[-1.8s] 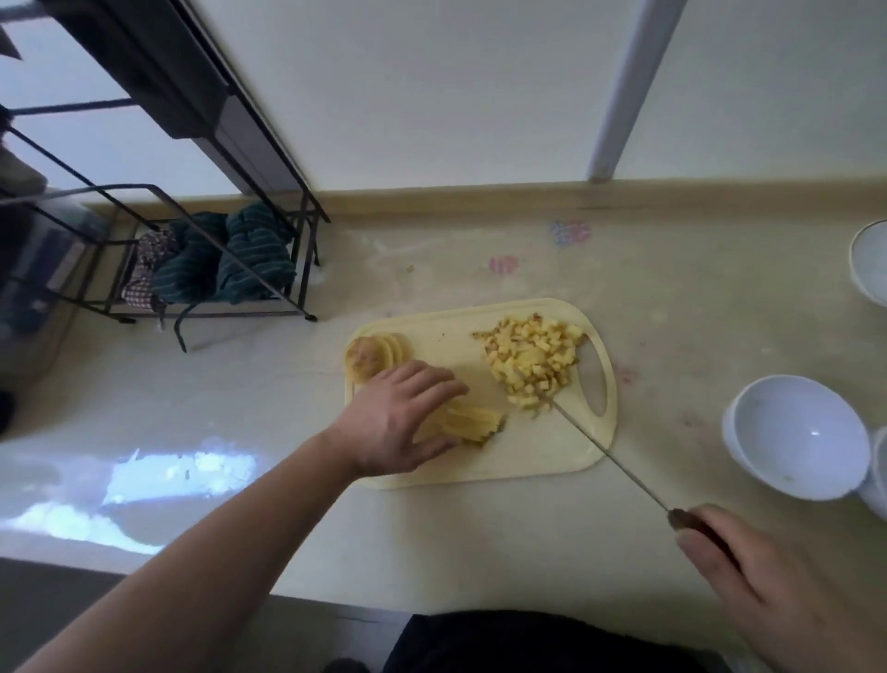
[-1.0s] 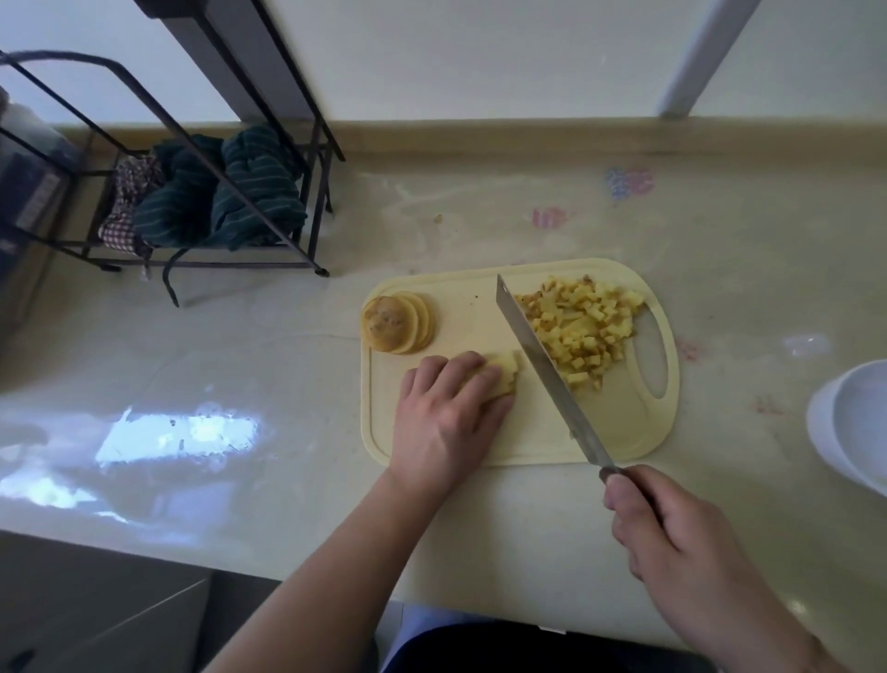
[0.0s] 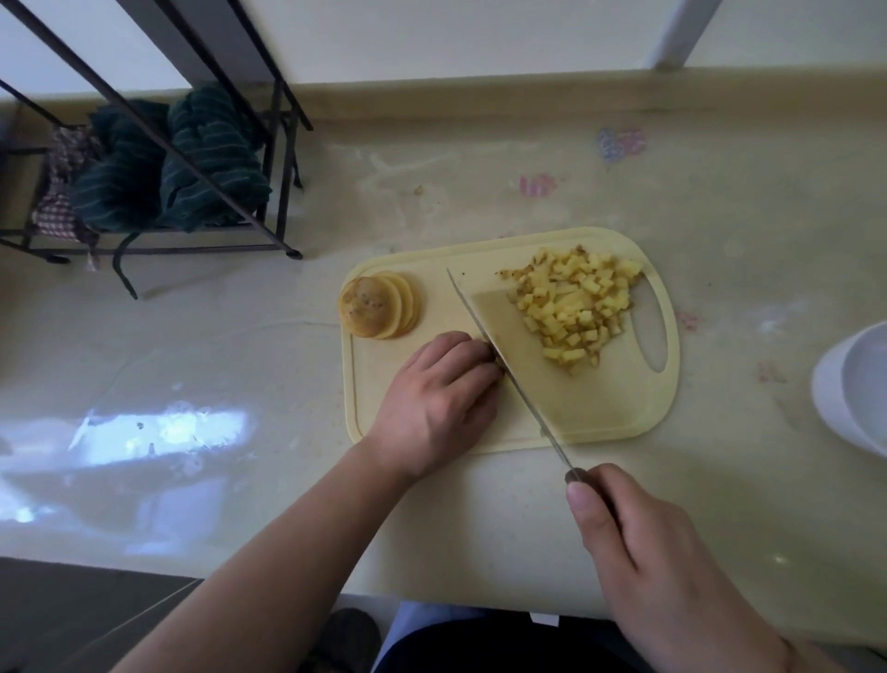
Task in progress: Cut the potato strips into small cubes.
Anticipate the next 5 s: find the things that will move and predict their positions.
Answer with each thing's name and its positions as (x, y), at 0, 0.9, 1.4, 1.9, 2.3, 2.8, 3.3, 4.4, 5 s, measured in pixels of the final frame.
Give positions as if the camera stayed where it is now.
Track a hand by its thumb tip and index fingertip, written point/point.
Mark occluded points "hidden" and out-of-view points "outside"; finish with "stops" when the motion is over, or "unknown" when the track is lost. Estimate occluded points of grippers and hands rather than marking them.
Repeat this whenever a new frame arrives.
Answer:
steel cleaver with wooden handle: (524, 395) (521, 376) (512, 372) (513, 373) (514, 395) (527, 358) (549, 345) (509, 381) (505, 371)
bunch of potato strips: (488, 358) (483, 360) (484, 368) (484, 375) (475, 373) (464, 371) (479, 361) (478, 357) hidden
left hand: (488, 377)/(491, 364) (485, 378)/(482, 373) (488, 374)/(489, 369) (482, 377)/(477, 376) (481, 381)/(478, 375) (480, 382)/(472, 376) (483, 373)/(473, 356) (479, 371)/(477, 365) (478, 372)/(475, 370)
right hand: (577, 491)/(576, 516) (588, 476)/(587, 504) (564, 459)/(580, 498) (583, 468)/(595, 507) (584, 499)/(577, 518) (593, 443)/(598, 481) (619, 431)/(611, 465) (576, 470)/(587, 506) (567, 453)/(578, 489)

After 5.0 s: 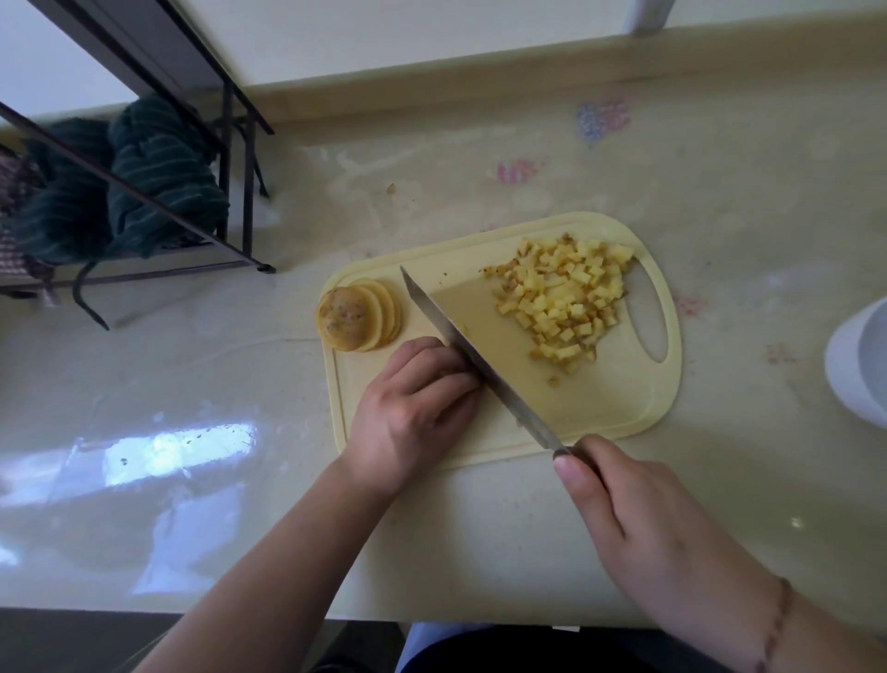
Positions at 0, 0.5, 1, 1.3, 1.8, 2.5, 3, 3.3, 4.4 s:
steel cleaver with wooden handle: (492, 379) (495, 400) (492, 401) (506, 389) (488, 417) (486, 386) (482, 420) (479, 418) (584, 356)
left hand: (468, 377)/(464, 374) (461, 379)/(457, 374) (463, 375)/(458, 372) (464, 379)/(457, 377) (450, 386)/(443, 384) (452, 381)/(450, 380) (439, 386)/(436, 383) (439, 385)/(438, 382) (468, 350)/(473, 343)
right hand: (564, 466)/(580, 500) (577, 503)/(584, 521) (563, 501)/(578, 521) (591, 491)/(603, 517) (577, 532)/(578, 527) (562, 478)/(579, 512) (569, 529)/(569, 527) (556, 523)/(570, 537) (707, 461)/(683, 484)

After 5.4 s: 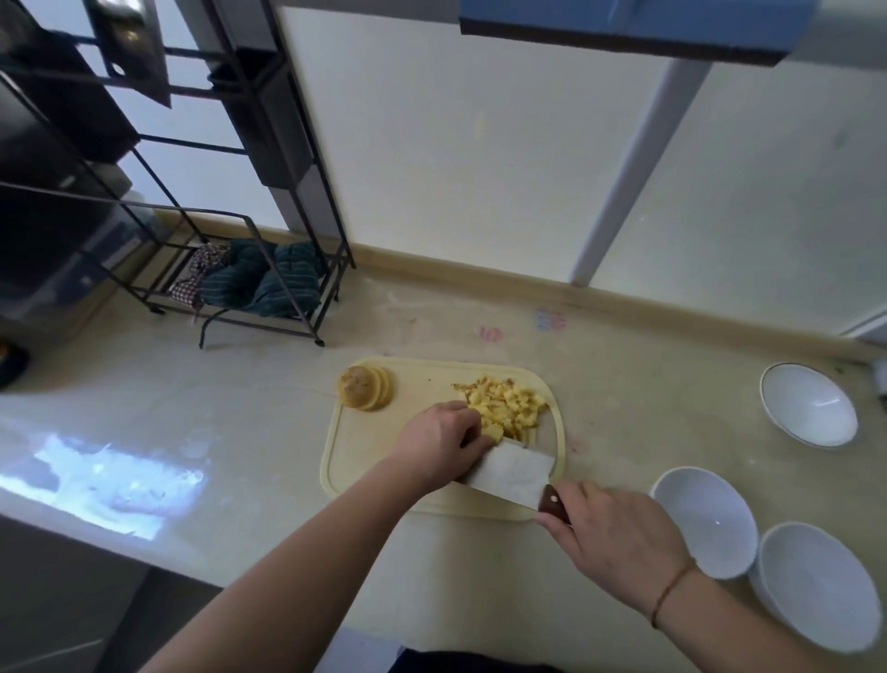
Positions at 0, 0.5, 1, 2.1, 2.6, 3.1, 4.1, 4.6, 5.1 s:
steel cleaver with wooden handle: (510, 475) (502, 471) (510, 480) (508, 491) (501, 478) (513, 447) (442, 445) stops
round potato slice: hidden hidden hidden hidden (385, 385) (407, 374) (427, 448) (437, 457) (434, 462)
left hand: (489, 434)/(468, 439) (433, 404)/(432, 400) (452, 405)/(446, 408) (401, 398)/(394, 360) (389, 393)/(397, 366) (396, 359)/(400, 344) (443, 474)/(404, 435) (433, 461)/(435, 446) (436, 460)/(436, 446)
right hand: (542, 510)/(574, 517) (558, 523)/(595, 528) (569, 536)/(605, 537) (562, 542)/(593, 551) (557, 532)/(585, 552) (556, 513)/(567, 549) (463, 507)/(466, 538) (464, 509)/(468, 530) (467, 497)/(473, 526)

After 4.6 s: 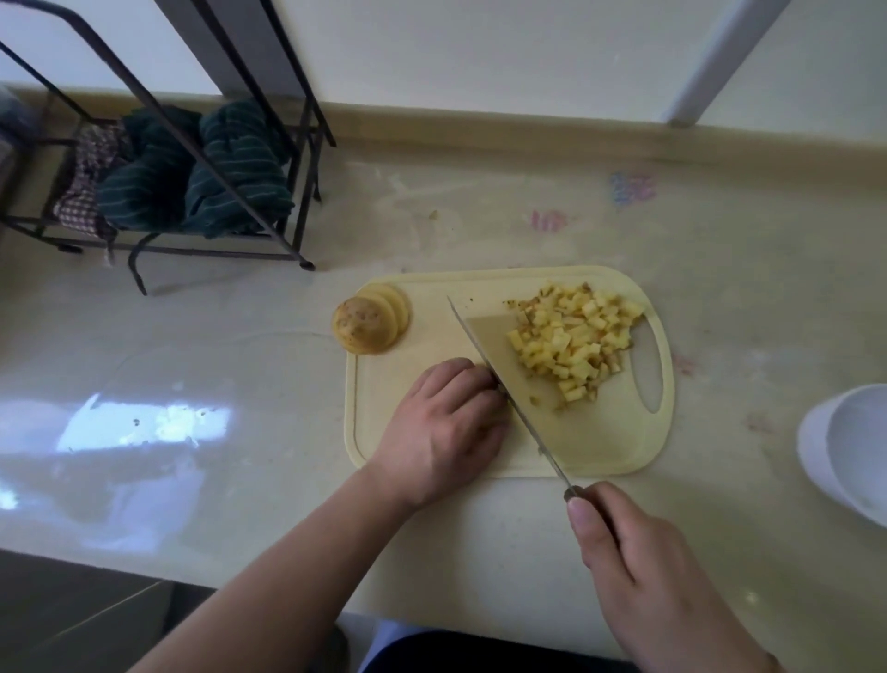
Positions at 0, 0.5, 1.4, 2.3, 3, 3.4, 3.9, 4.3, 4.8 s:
steel cleaver with wooden handle: (518, 411) (520, 399) (523, 418) (513, 400) (500, 399) (509, 410) (509, 426) (508, 424) (498, 412)
round potato slice: (499, 405) (495, 412) (493, 414) (490, 407) (490, 415) (489, 410) (485, 415) (486, 416) (475, 406)
left hand: (495, 413)/(493, 391) (499, 410)/(495, 390) (488, 416)/(485, 393) (485, 417)/(479, 402) (485, 415)/(480, 399) (484, 415)/(481, 401) (478, 418)/(475, 403) (479, 416)/(475, 402) (473, 414)/(466, 410)
right hand: (592, 523)/(577, 523) (582, 491)/(582, 515) (604, 525)/(589, 530) (568, 497)/(567, 525) (553, 487)/(565, 523) (561, 503)/(574, 535) (579, 534)/(578, 543) (566, 514)/(576, 547) (561, 506)/(572, 536)

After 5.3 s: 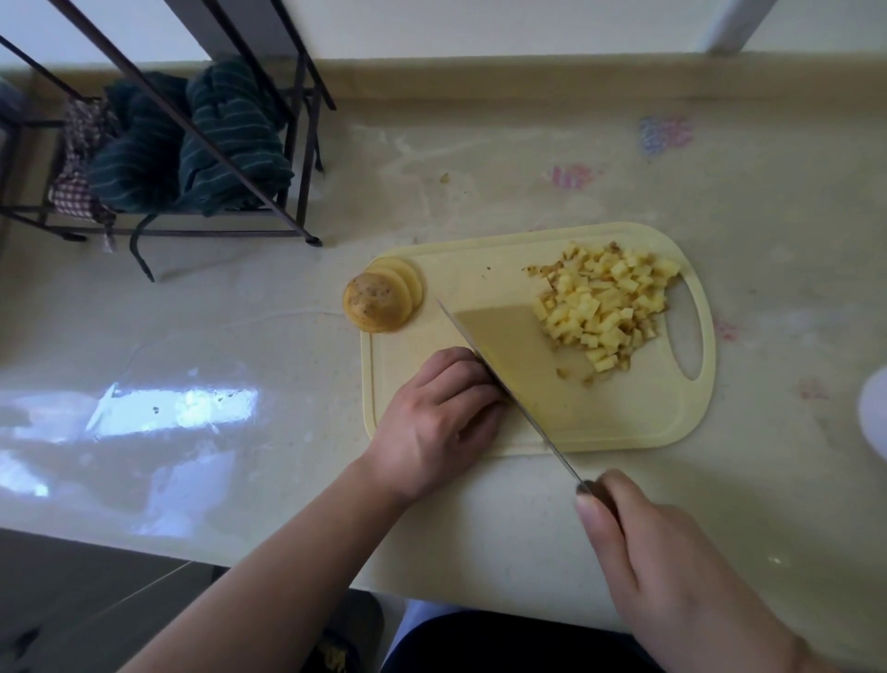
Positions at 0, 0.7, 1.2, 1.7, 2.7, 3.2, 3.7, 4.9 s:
steel cleaver with wooden handle: (521, 409) (511, 399) (494, 371) (500, 389) (495, 373) (515, 464) (527, 479) (531, 410)
round potato slice: (510, 382) (501, 371) (501, 379) (488, 389) (489, 383) (505, 418) (512, 388) (493, 391)
left hand: (492, 392)/(491, 383) (485, 392)/(482, 389) (483, 393)/(483, 390) (482, 394)/(477, 393) (468, 420)/(473, 409) (492, 439)/(481, 386) (514, 397)/(499, 365) (479, 417)/(479, 368)
right hand: (596, 512)/(605, 532) (580, 499)/(598, 527) (567, 456)/(588, 499) (575, 491)/(586, 519) (566, 459)/(587, 494) (580, 521)/(613, 504) (590, 532)/(634, 514) (576, 502)/(579, 541)

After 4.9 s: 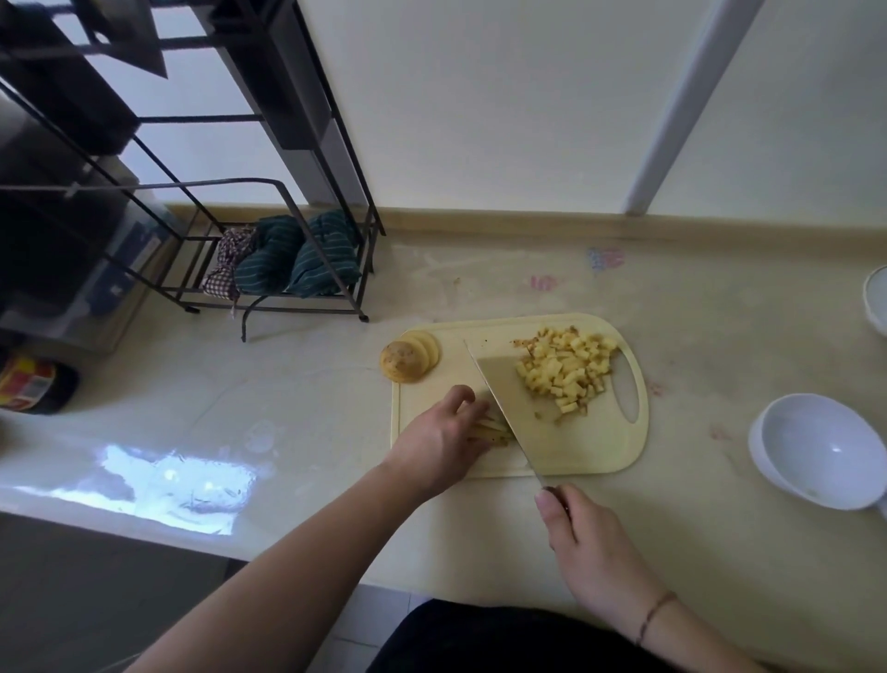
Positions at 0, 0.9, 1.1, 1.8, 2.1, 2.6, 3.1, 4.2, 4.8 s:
steel cleaver with wooden handle: (511, 427) (539, 414) (537, 413) (531, 402) (523, 412) (529, 431) (526, 394) (521, 391) (521, 434)
round potato slice: (488, 429) (487, 417) (495, 419) (497, 413) (506, 416) (510, 415) (503, 411) (498, 418) hidden
left hand: (478, 448)/(478, 411) (473, 400)/(475, 400) (486, 417)/(477, 410) (505, 432)/(485, 392) (500, 425)/(498, 415) (508, 416)/(505, 413) (505, 415)/(498, 413) (496, 422)/(489, 418) (491, 421)/(489, 419)
right hand: (542, 490)/(546, 523) (577, 473)/(576, 512) (577, 473)/(577, 511) (574, 464)/(572, 501) (564, 481)/(567, 514) (564, 489)/(571, 522) (566, 453)/(572, 492) (567, 450)/(571, 481) (566, 492)/(574, 522)

